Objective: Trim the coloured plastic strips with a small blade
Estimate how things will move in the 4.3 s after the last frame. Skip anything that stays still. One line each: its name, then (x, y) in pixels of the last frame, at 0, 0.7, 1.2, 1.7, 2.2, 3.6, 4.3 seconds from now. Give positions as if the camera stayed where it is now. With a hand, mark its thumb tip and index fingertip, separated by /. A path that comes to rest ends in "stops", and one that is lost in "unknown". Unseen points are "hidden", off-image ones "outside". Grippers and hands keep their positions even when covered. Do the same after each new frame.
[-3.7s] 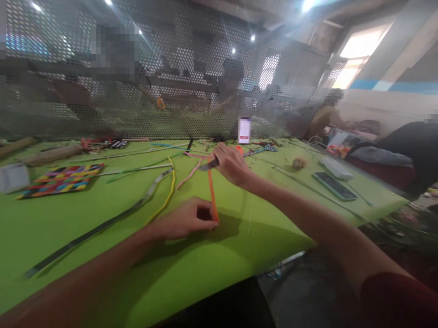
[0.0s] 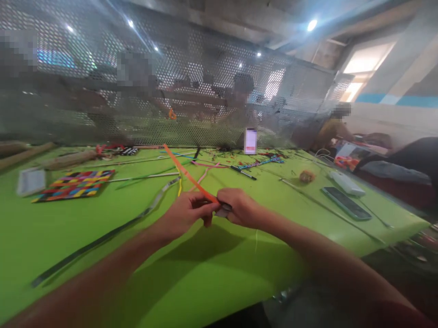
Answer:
orange plastic strip: (188, 176) (197, 183) (199, 187) (198, 187) (198, 188) (191, 184) (190, 182)
left hand: (223, 207)/(219, 211) (227, 215)/(223, 219) (224, 214)/(225, 219) (224, 214)/(222, 221) (224, 213)/(223, 221) (223, 212)/(221, 218) (227, 216)/(222, 219)

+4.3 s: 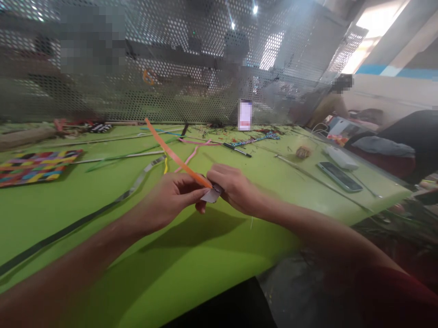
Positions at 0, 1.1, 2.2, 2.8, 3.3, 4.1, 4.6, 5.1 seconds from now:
orange plastic strip: (174, 158) (177, 158) (173, 152) (173, 153) (192, 166) (219, 173) (228, 173) (233, 179)
small knife with red handle: (215, 190) (215, 190) (217, 184) (222, 180) (216, 191) (245, 105) (279, 43) (296, 81)
left hand: (220, 194)/(215, 197) (223, 198)/(216, 202) (217, 188)/(210, 195) (214, 187)/(205, 191) (211, 204)/(207, 205) (215, 237)/(215, 241) (208, 243)/(205, 245) (202, 251)/(201, 252)
right hand: (206, 183)/(216, 193) (209, 182)/(217, 193) (214, 182)/(218, 187) (210, 184)/(210, 186) (209, 179)/(210, 186) (236, 98)/(227, 99) (275, 25)/(272, 35) unknown

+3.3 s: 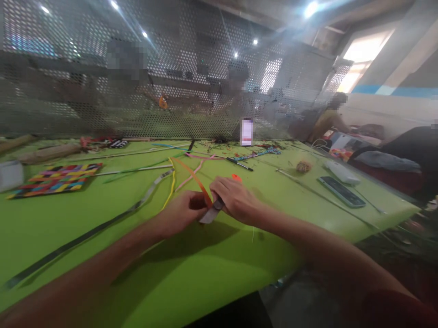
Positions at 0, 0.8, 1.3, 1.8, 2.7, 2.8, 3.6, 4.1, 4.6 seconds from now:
orange plastic strip: (197, 179) (221, 186) (230, 186) (234, 192) (219, 213) (217, 216) (216, 212) (186, 167) (212, 168)
small knife with red handle: (218, 203) (246, 125) (273, 76) (290, 105) (315, 146) (314, 146) (275, 146) (239, 146) (224, 177)
left hand: (214, 215)/(210, 217) (217, 250)/(217, 254) (210, 256)/(207, 257) (204, 264)/(203, 264) (197, 268)/(202, 267) (197, 268)/(201, 265) (212, 263)/(210, 260) (218, 195)/(210, 201) (207, 206)/(201, 222)
right hand: (213, 192)/(213, 199) (237, 119)/(229, 120) (268, 64)/(267, 70) unknown

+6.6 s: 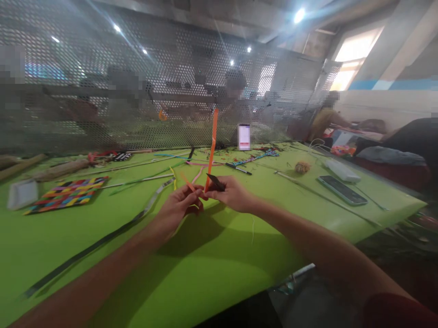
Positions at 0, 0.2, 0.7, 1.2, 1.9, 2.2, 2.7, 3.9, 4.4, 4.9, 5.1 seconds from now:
orange plastic strip: (212, 155) (220, 154) (216, 184) (209, 191) (207, 195) (204, 194) (205, 195) (204, 196) (206, 194) (210, 189) (209, 180)
small knife with red handle: (216, 184) (220, 182) (225, 179) (217, 187) (215, 190) (213, 190) (215, 190) (215, 196) (216, 195) (221, 183) (230, 175)
left hand: (207, 190)/(205, 193) (207, 190)/(203, 195) (204, 189)/(201, 189) (205, 194)/(204, 196) (204, 199)/(200, 201) (202, 198)/(200, 201) (202, 198)/(199, 201) (202, 201)/(205, 206) (202, 198)/(203, 201) (204, 190)/(204, 191) (197, 183)/(198, 187)
right hand: (203, 194)/(207, 196) (205, 193)/(209, 194) (209, 187)/(211, 188) (203, 193)/(210, 196) (203, 195)/(207, 199) (203, 194)/(207, 199) (202, 195)/(209, 200) (207, 199)/(205, 201) (204, 197)/(207, 201) (203, 187)/(210, 192) (209, 177)/(217, 181)

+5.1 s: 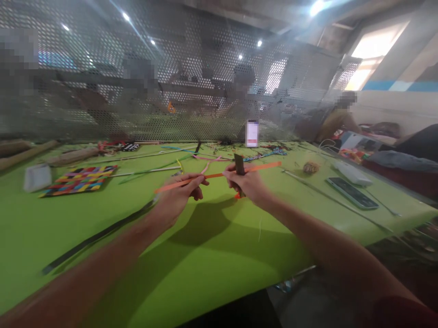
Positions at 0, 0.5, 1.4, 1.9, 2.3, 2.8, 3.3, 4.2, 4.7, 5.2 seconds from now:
orange plastic strip: (218, 175) (195, 160) (111, 182) (179, 153) (182, 154) (196, 157) (211, 168) stops
small knife with red handle: (240, 170) (249, 162) (232, 178) (226, 183) (228, 182) (228, 188) (240, 169) (226, 186) (227, 180) (233, 178)
grey plastic strip: (123, 220) (123, 220) (123, 220) (123, 220) (123, 220) (123, 220) (123, 220) (179, 191) (219, 182) (218, 175)
left hand: (206, 177)/(206, 181) (183, 158)/(179, 165) (207, 179)/(206, 185) (217, 184)/(213, 188) (213, 181)/(209, 184) (224, 197)/(217, 193) (195, 184)/(183, 190) (189, 158)/(179, 167) (199, 163)/(201, 176) (229, 212)/(224, 212)
right hand: (219, 172)/(226, 177) (229, 163)/(235, 166) (213, 182)/(217, 188) (212, 189)/(223, 196) (218, 185)/(220, 190) (225, 187)/(234, 192) (232, 171)/(238, 174) (211, 188)/(212, 188) (208, 184)/(220, 195) (215, 179)/(230, 188)

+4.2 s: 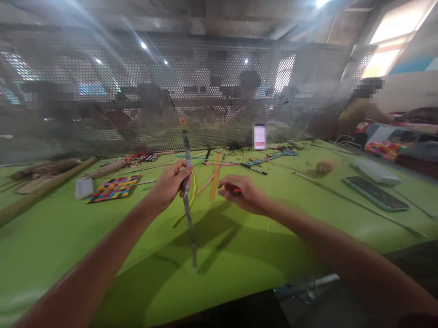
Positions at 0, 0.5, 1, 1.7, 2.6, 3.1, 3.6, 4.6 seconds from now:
small knife with red handle: (233, 190) (233, 184) (238, 182) (233, 201) (234, 197) (232, 200) stops
grey plastic strip: (188, 196) (222, 187) (220, 181) (200, 178) (202, 184) (199, 187) (196, 187) (191, 190)
left hand: (197, 166)/(189, 174) (206, 170)/(209, 181) (235, 214)/(232, 215) (230, 196)/(226, 196) (229, 197)/(226, 200) (230, 200)/(226, 205) (230, 198)/(227, 204) (227, 202)/(226, 208)
right hand: (218, 192)/(219, 192) (215, 188)/(227, 198) (221, 184)/(236, 192) (223, 192)/(232, 201) (226, 192)/(233, 200) (225, 195)/(231, 203) (223, 195)/(232, 205) (223, 197)/(230, 207)

